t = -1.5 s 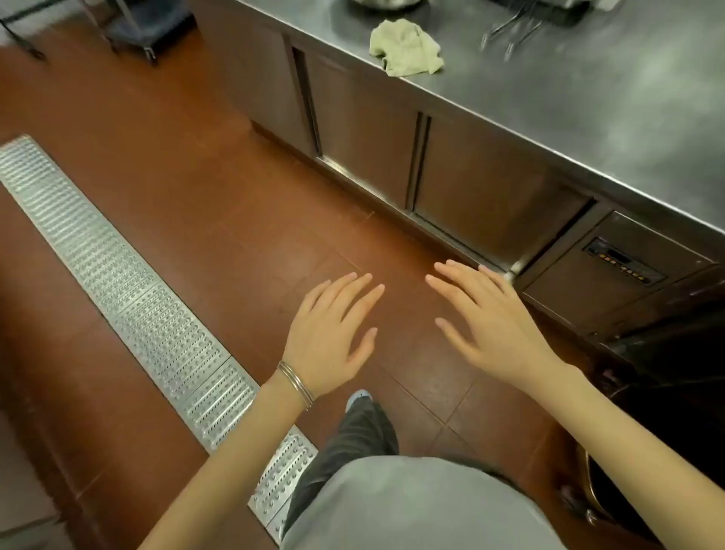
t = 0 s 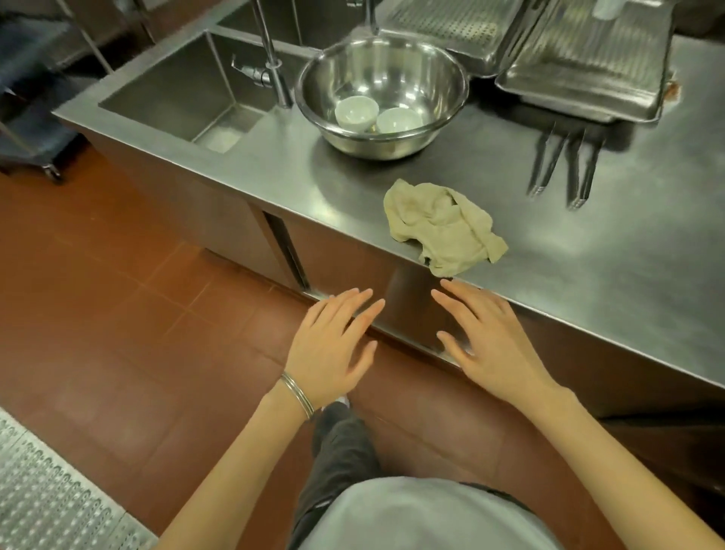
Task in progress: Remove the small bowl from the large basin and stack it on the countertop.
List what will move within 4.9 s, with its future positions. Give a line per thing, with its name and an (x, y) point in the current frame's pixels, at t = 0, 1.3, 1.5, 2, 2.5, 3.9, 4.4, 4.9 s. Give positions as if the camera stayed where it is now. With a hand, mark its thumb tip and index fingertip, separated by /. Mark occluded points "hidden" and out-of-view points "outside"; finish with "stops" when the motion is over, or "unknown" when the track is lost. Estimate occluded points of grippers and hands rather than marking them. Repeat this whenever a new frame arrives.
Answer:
small white bowl: (399, 121) (399, 121) (399, 121) (400, 130) (425, 101) (463, 162) stops
small white bowl: (357, 112) (357, 112) (357, 112) (357, 112) (357, 112) (357, 119) (449, 87) (475, 155)
left hand: (374, 338)/(379, 303) (339, 124)/(346, 119) (334, 133)/(342, 135) (329, 116)/(332, 127) (334, 111)/(322, 132) (346, 141)/(341, 144) (366, 147)/(375, 149) (369, 150)/(376, 150)
right hand: (442, 331)/(436, 294) (384, 123)/(389, 106) (384, 133)/(392, 116) (406, 129)/(418, 109) (444, 100)/(451, 86) (373, 119)/(379, 114) (470, 97)/(477, 86) (491, 167)/(503, 165)

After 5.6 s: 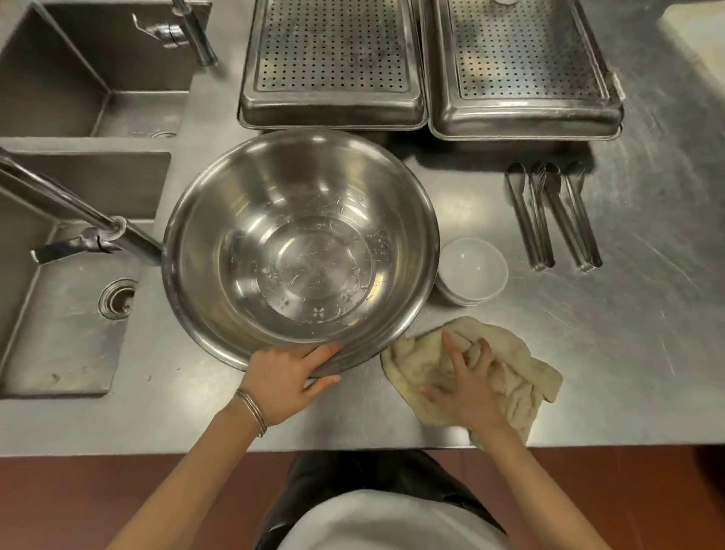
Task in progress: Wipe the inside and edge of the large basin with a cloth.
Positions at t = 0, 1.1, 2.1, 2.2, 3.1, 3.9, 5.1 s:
large stainless steel basin: (300, 252) (295, 280) (309, 300) (310, 303) (303, 299) (308, 303) (308, 314)
pale yellow-green cloth: (470, 378) (311, 310) (266, 282) (264, 314) (194, 282) (279, 252) (305, 297)
left hand: (338, 367)/(337, 345) (174, 309)/(138, 254) (161, 299)/(136, 245) (160, 296)/(138, 243) (163, 312)/(143, 272) (166, 309)/(136, 268) (152, 304)/(130, 258)
right hand: (415, 383)/(444, 330) (292, 298)/(300, 282) (233, 299)/(218, 272) (238, 336)/(214, 321) (173, 285)/(147, 264) (262, 245)/(257, 229) (280, 280)/(270, 258)

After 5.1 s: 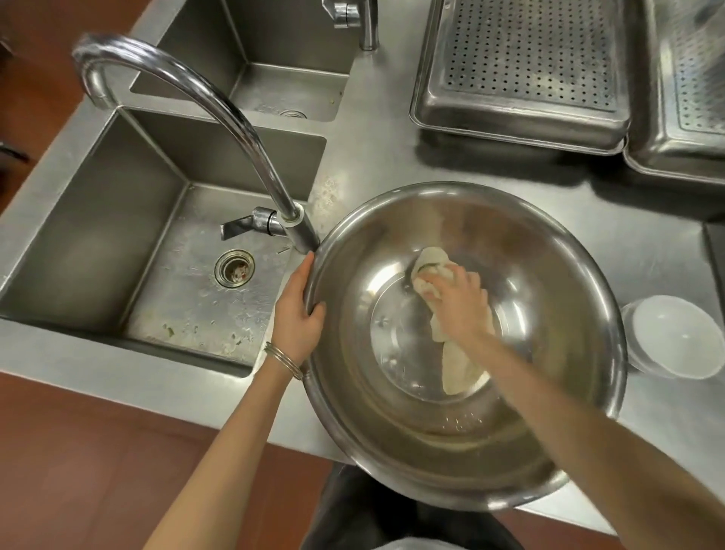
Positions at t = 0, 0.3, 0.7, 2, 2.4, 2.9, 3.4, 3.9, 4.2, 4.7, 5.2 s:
large stainless steel basin: (464, 344) (458, 344) (455, 348) (456, 329) (458, 323) (464, 340) (475, 346) (474, 346) (474, 345) (472, 346) (463, 341)
pale yellow-green cloth: (451, 320) (434, 396) (443, 311) (386, 416) (394, 351) (362, 372) (373, 363) (472, 373) (419, 334) (411, 335) (483, 329)
left hand: (321, 303)/(310, 253) (322, 290)/(314, 240) (331, 373)/(290, 320) (284, 277)/(314, 265) (327, 337)/(302, 282) (330, 352)/(310, 302) (323, 328)/(316, 280) (324, 322)/(318, 275) (321, 320)/(318, 272) (321, 311)/(320, 264) (337, 288)/(314, 245)
right hand: (431, 297)/(424, 272) (412, 404)/(390, 395) (414, 312)/(415, 285) (380, 421)/(351, 402) (374, 362)/(355, 345) (348, 368)/(337, 343) (360, 357)/(346, 342) (473, 386)/(445, 376) (377, 346)/(365, 320) (373, 349)/(360, 324) (456, 327)/(456, 306)

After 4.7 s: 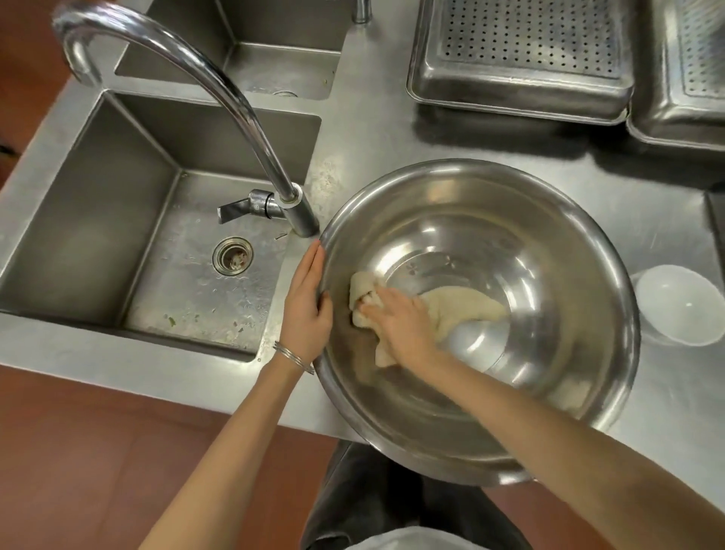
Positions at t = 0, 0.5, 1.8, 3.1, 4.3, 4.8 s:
large stainless steel basin: (476, 321) (467, 316) (465, 308) (453, 307) (459, 316) (452, 316)
pale yellow-green cloth: (413, 314) (486, 305) (346, 313) (418, 418) (451, 372) (628, 417)
left hand: (323, 292)/(320, 244) (339, 267)/(313, 225) (361, 348)/(287, 289) (348, 352)/(346, 368) (371, 414)/(356, 378) (466, 495)/(466, 431)
right hand: (376, 329)/(362, 305) (459, 305)/(458, 284) (352, 306)/(324, 285) (362, 411)/(382, 405) (398, 388)/(393, 366) (598, 430)/(631, 390)

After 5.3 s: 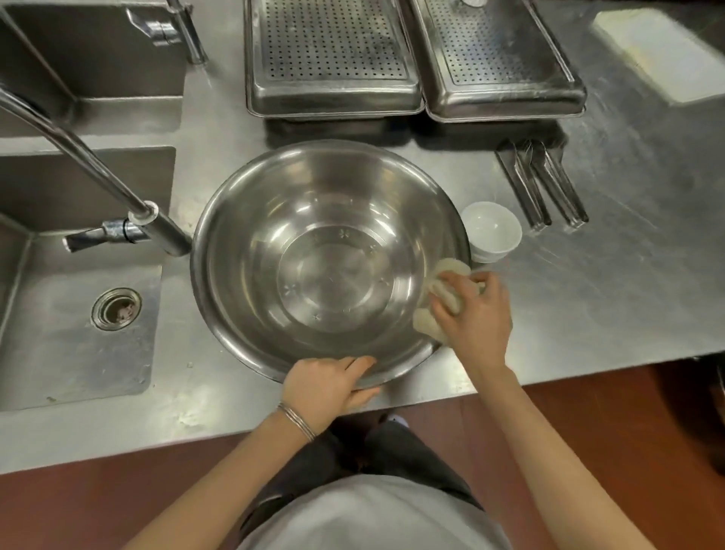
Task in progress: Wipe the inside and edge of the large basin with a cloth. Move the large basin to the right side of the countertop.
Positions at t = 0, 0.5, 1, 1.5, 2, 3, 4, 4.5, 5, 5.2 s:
large stainless steel basin: (331, 264) (314, 259) (325, 252) (332, 247) (318, 254) (328, 260) (509, 306) (602, 315) (653, 245) (669, 219)
pale yellow-green cloth: (444, 299) (446, 287) (451, 276) (457, 263) (404, 327) (453, 299) stops
left hand: (377, 383)/(365, 367) (346, 381)/(339, 359) (359, 359)/(352, 341) (376, 348)/(363, 334) (352, 361)/(340, 345) (199, 274)/(164, 237) (426, 302)/(416, 249) (586, 309)/(569, 257) (651, 206)/(634, 164) (669, 179)/(649, 142)
right hand: (431, 294)/(442, 278) (438, 284)/(442, 257) (446, 264)/(452, 239) (452, 249)/(457, 231) (391, 323)/(396, 299) (410, 240)/(432, 199) outside outside outside outside

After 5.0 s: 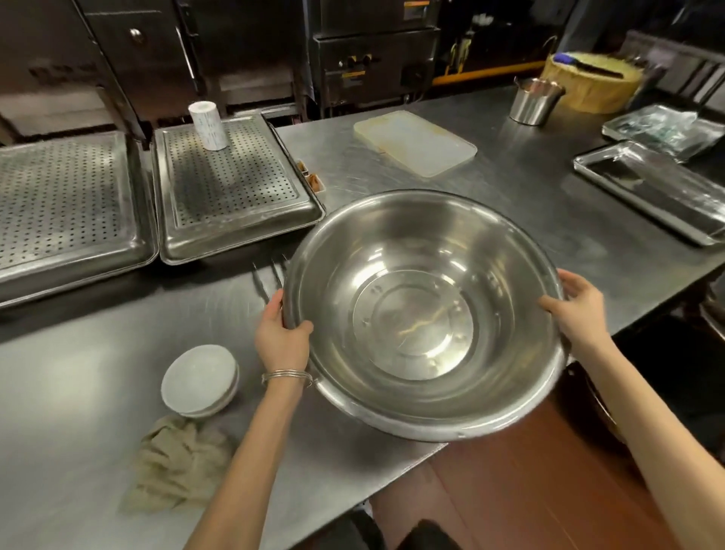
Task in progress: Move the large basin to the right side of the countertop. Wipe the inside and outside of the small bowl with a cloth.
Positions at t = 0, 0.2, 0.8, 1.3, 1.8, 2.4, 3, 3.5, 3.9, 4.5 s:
large stainless steel basin: (425, 314) (436, 283) (404, 239) (385, 245) (390, 238) (401, 215) stops
small white bowl: (199, 380) (199, 380) (199, 380) (199, 380) (199, 380) (199, 380) (201, 378) (147, 395) (9, 475) outside
pale yellow-green cloth: (178, 463) (178, 463) (178, 463) (178, 463) (178, 463) (178, 463) (178, 463) (178, 463) (172, 486) (135, 457)
left hand: (309, 325)/(284, 289) (341, 285)/(315, 255) (371, 229)/(347, 212) (357, 230)/(333, 215) (362, 225)/(341, 209) (251, 391)/(232, 374) (178, 390)/(166, 373) (103, 416)/(106, 387) outside outside
right hand: (537, 302)/(546, 272) (542, 258)/(544, 234) (496, 188)/(493, 173) (470, 197)/(468, 181) (467, 188)/(464, 171) (355, 331)/(341, 318) (256, 400)/(241, 390) (222, 399)/(207, 390) (108, 477)/(114, 450) (75, 416)/(70, 415)

